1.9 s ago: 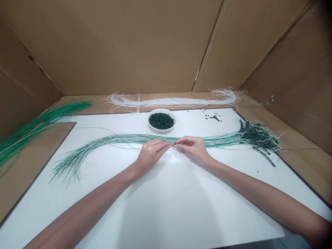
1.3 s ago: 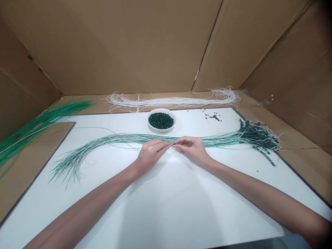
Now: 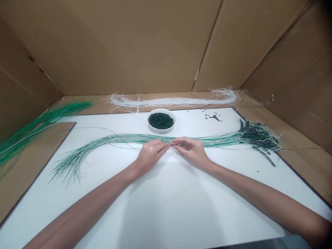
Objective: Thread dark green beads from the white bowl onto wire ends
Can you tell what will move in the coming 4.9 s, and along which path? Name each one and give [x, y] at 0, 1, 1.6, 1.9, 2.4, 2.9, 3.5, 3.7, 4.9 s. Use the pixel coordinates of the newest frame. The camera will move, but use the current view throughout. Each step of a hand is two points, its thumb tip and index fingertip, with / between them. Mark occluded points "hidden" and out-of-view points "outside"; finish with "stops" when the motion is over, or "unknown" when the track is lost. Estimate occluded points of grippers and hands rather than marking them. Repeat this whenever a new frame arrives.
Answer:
beaded green and white wire strand: [172, 145] [172, 145] [170, 144] [170, 141] [169, 140] [169, 140] [170, 141] [167, 140] [163, 135]
left hand: [168, 148]/[171, 146] [168, 147]/[171, 144] [166, 147]/[168, 145] [164, 143]/[165, 142] [165, 144]/[168, 143] [166, 143]/[168, 144] [168, 144]/[170, 144] [163, 145]/[166, 134] [145, 137]/[148, 138]
right hand: [175, 147]/[172, 142] [177, 143]/[175, 146] [178, 142]/[177, 145] [178, 141]/[176, 139] [178, 139]/[176, 140] [177, 140]/[176, 141] [172, 145]/[170, 140] [175, 140]/[174, 141] [179, 134]/[179, 135]

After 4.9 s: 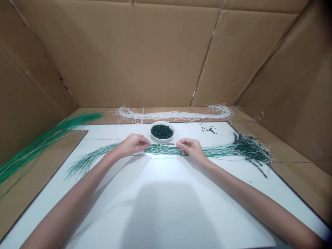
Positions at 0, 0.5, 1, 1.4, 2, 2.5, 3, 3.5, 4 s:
left hand: [147, 146]/[150, 146] [152, 146]/[152, 149] [152, 146]/[152, 148] [166, 152]/[169, 152] [165, 150]/[166, 153] [166, 151]/[166, 154] [164, 151]/[165, 152] [164, 151]/[164, 152] [167, 149]/[166, 151]
right hand: [177, 144]/[177, 145] [176, 144]/[177, 145] [177, 146]/[176, 145] [170, 151]/[169, 151] [172, 149]/[171, 150] [172, 149]/[171, 150] [173, 148]/[172, 149] [173, 146]/[172, 148] [169, 151]/[166, 149]

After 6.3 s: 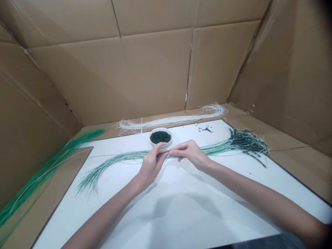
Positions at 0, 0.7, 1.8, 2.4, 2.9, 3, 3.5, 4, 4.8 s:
beaded green and white wire strand: [166, 151] [166, 151] [165, 143] [165, 141] [165, 140] [165, 141] [170, 145] [167, 144] [167, 143]
left hand: [167, 154]/[166, 145] [167, 154]/[167, 145] [153, 154]/[159, 145] [153, 147]/[152, 149] [157, 144]/[156, 147] [156, 144]/[156, 147] [162, 149]/[162, 151] [160, 148]/[160, 151] [161, 149]/[162, 154]
right hand: [170, 153]/[167, 152] [170, 151]/[170, 152] [178, 136]/[179, 138] [178, 137]/[178, 138] [177, 137]/[175, 138] [175, 142]/[173, 134] [173, 147]/[172, 134] [176, 143]/[174, 134] [176, 142]/[174, 133]

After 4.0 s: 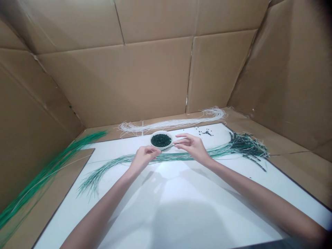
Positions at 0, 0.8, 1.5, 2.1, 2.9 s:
beaded green and white wire strand: [168, 147] [168, 146] [169, 158] [170, 154] [170, 148]
left hand: [161, 151]/[161, 154] [163, 152]/[163, 156] [168, 158]/[167, 165] [166, 155]/[167, 159] [163, 152]/[163, 155]
right hand: [177, 146]/[175, 137] [176, 145]/[175, 136] [171, 158]/[171, 159] [173, 159]/[168, 141] [177, 149]/[176, 136]

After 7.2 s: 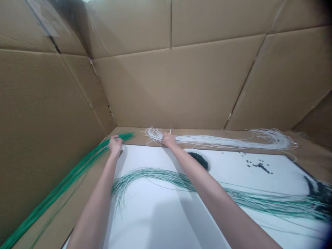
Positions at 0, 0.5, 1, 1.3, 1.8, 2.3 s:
single white wire: hidden [177, 111] [178, 125] [194, 144] [195, 157] [197, 163]
single green wire: hidden [127, 137] [147, 127] [178, 154] [190, 163] [192, 167]
left hand: [121, 140]/[122, 136] [137, 133]/[137, 134] [161, 119]/[163, 120] [185, 159]/[186, 146] [209, 157]/[207, 162] [208, 155]/[210, 149]

